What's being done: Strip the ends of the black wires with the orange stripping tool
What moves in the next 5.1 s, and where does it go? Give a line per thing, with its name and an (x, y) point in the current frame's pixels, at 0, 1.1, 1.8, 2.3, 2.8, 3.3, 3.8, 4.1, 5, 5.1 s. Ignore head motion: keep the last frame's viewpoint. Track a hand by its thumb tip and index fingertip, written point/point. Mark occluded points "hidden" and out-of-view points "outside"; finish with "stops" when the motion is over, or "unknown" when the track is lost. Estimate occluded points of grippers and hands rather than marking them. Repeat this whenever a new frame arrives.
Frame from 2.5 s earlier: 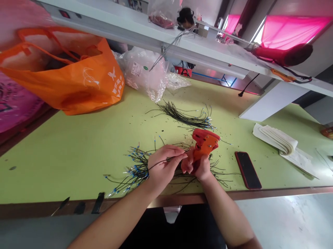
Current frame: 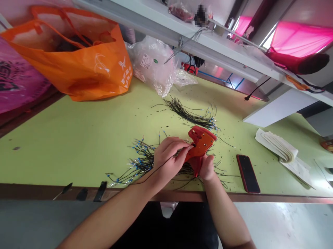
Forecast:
black wire with blue tip: (155, 172) (156, 174) (155, 174) (158, 177) stops
right hand: (211, 156)/(183, 151) (206, 151)/(183, 149) (213, 153)/(179, 147) (207, 165)/(182, 152) (208, 160)/(185, 148) (201, 159)/(189, 153) (200, 159)/(188, 159) (202, 159)/(188, 161) (197, 158)/(189, 160) (197, 158)/(189, 161)

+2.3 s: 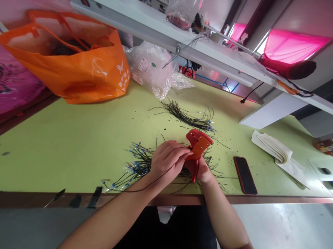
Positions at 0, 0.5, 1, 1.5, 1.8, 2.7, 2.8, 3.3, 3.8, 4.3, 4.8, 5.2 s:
orange wire stripping tool: (198, 149) (198, 149) (198, 150) (199, 150) (199, 150) (198, 150) (198, 150) (216, 145) (239, 150) (241, 153) (236, 148) (230, 144)
black wire with blue tip: (155, 181) (154, 182) (155, 182) (154, 182) (154, 181) (155, 180) (154, 180) (151, 172) (175, 165) hidden hidden hidden
left hand: (186, 150)/(190, 152) (187, 151)/(189, 154) (186, 151)/(190, 154) (185, 150)/(189, 154) (185, 150)/(189, 153) (185, 151)/(190, 154) (185, 151)/(189, 154) (187, 150)/(187, 153) (206, 151)/(203, 157) (190, 134)/(190, 136) (188, 120)/(188, 122) (184, 95)/(181, 97)
right hand: (205, 167)/(179, 155) (205, 162)/(183, 151) (198, 161)/(187, 156) (198, 162)/(186, 162) (199, 161)/(186, 163) (195, 160)/(186, 163) (194, 160)/(186, 164) (215, 149)/(203, 155) (249, 158)/(231, 160) (248, 159)/(231, 160) (242, 152)/(226, 152) (234, 149)/(220, 147)

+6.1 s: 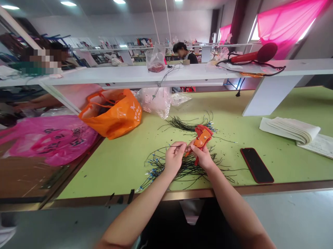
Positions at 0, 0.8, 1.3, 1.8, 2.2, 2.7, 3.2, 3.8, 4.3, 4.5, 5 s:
orange wire stripping tool: (200, 141) (192, 146) (191, 148) (190, 148) (191, 148) (189, 149) (187, 149) (191, 146) (189, 146) (227, 134) (188, 147)
black wire with blue tip: (168, 147) (157, 155) (155, 156) (155, 156) (155, 156) (157, 160) (152, 155) (151, 149) (148, 147) (120, 148) (149, 153)
left hand: (186, 144)/(185, 145) (174, 140)/(171, 140) (173, 142)/(171, 138) (174, 142)/(172, 138) (174, 142)/(172, 139) (174, 142)/(176, 149) (167, 137)/(170, 150) (162, 136)/(167, 149) (160, 134)/(161, 149) (135, 132)/(140, 143) (158, 142)/(164, 157)
right hand: (191, 146)/(190, 147) (194, 151)/(189, 159) (194, 152)/(189, 160) (193, 154)/(188, 162) (192, 153)/(189, 161) (188, 155)/(190, 163) (185, 155)/(187, 163) (195, 150)/(193, 160) (201, 152)/(189, 162) (234, 138)/(222, 145) (188, 152)/(183, 156)

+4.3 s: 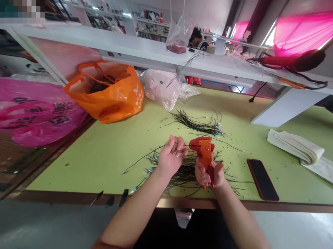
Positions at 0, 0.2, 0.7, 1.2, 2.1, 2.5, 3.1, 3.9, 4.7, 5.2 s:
orange wire stripping tool: (205, 154) (251, 148) (202, 153) (200, 153) (200, 154) (207, 147) (207, 147) (199, 154) (205, 153) (205, 153)
black wire with blue tip: (158, 147) (121, 143) (159, 156) (161, 164) (157, 163) (158, 161) (161, 162) (163, 162) (169, 173) (169, 173)
left hand: (175, 135)/(172, 152) (142, 125)/(146, 140) (174, 145)/(174, 162) (182, 151)/(183, 166) (178, 147)/(178, 162) (176, 145)/(177, 159) (178, 146)/(178, 161) (184, 149)/(182, 164) (191, 155)/(196, 159) (191, 154)/(196, 156)
right hand: (222, 166)/(203, 173) (261, 155)/(243, 159) (203, 161)/(194, 163) (202, 160)/(191, 163) (212, 166)/(192, 160) (195, 156)/(193, 144) (199, 152)/(198, 155) (194, 160)/(188, 162) (203, 155)/(194, 161) (203, 156)/(193, 167)

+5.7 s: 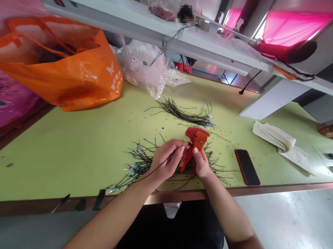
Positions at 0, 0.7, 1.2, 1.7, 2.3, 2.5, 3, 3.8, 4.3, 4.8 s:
orange wire stripping tool: (196, 145) (198, 145) (198, 145) (197, 145) (222, 139) (228, 139) (232, 139) (249, 141) stops
black wire with blue tip: (153, 171) (150, 169) (149, 172) (151, 170) (152, 167) (141, 172) (147, 161) hidden hidden hidden
left hand: (181, 147)/(187, 150) (180, 146)/(185, 152) (182, 148)/(188, 153) (182, 148)/(188, 155) (184, 144)/(184, 154) (182, 138)/(180, 144) (154, 147)/(157, 143) (158, 157)/(153, 159) (165, 164)/(167, 162) (172, 151)/(171, 150)
right hand: (194, 148)/(184, 160) (199, 151)/(182, 157) (198, 148)/(184, 160) (198, 148)/(187, 165) (215, 139)/(211, 139) (221, 138)/(216, 139) (229, 138)/(219, 138) (249, 138)/(241, 139) stops

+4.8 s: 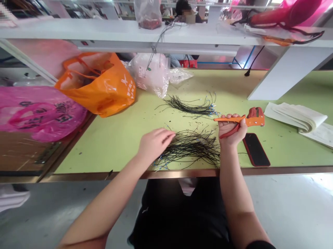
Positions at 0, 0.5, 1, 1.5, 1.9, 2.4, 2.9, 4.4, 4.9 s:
orange wire stripping tool: (245, 121) (249, 123) (250, 122) (242, 122) (245, 123) (241, 122) (237, 120) (212, 113) (223, 106)
black wire with blue tip: hidden hidden hidden hidden (191, 83) (162, 76) (152, 79) (151, 115) (138, 122)
left hand: (173, 136)/(174, 136) (180, 140)/(178, 142) (178, 148)/(182, 145) (194, 112)/(195, 115) (191, 86)/(192, 86) (165, 77)/(163, 77) (149, 82)/(148, 78) (165, 117)/(169, 117) (144, 121)/(146, 123)
right hand: (244, 118)/(235, 119) (249, 120)/(240, 119) (249, 121)/(241, 120) (240, 119)/(234, 119) (241, 121)/(237, 120) (237, 119)/(232, 119) (231, 118)/(228, 118) (200, 112)/(202, 111) (215, 105)/(215, 106)

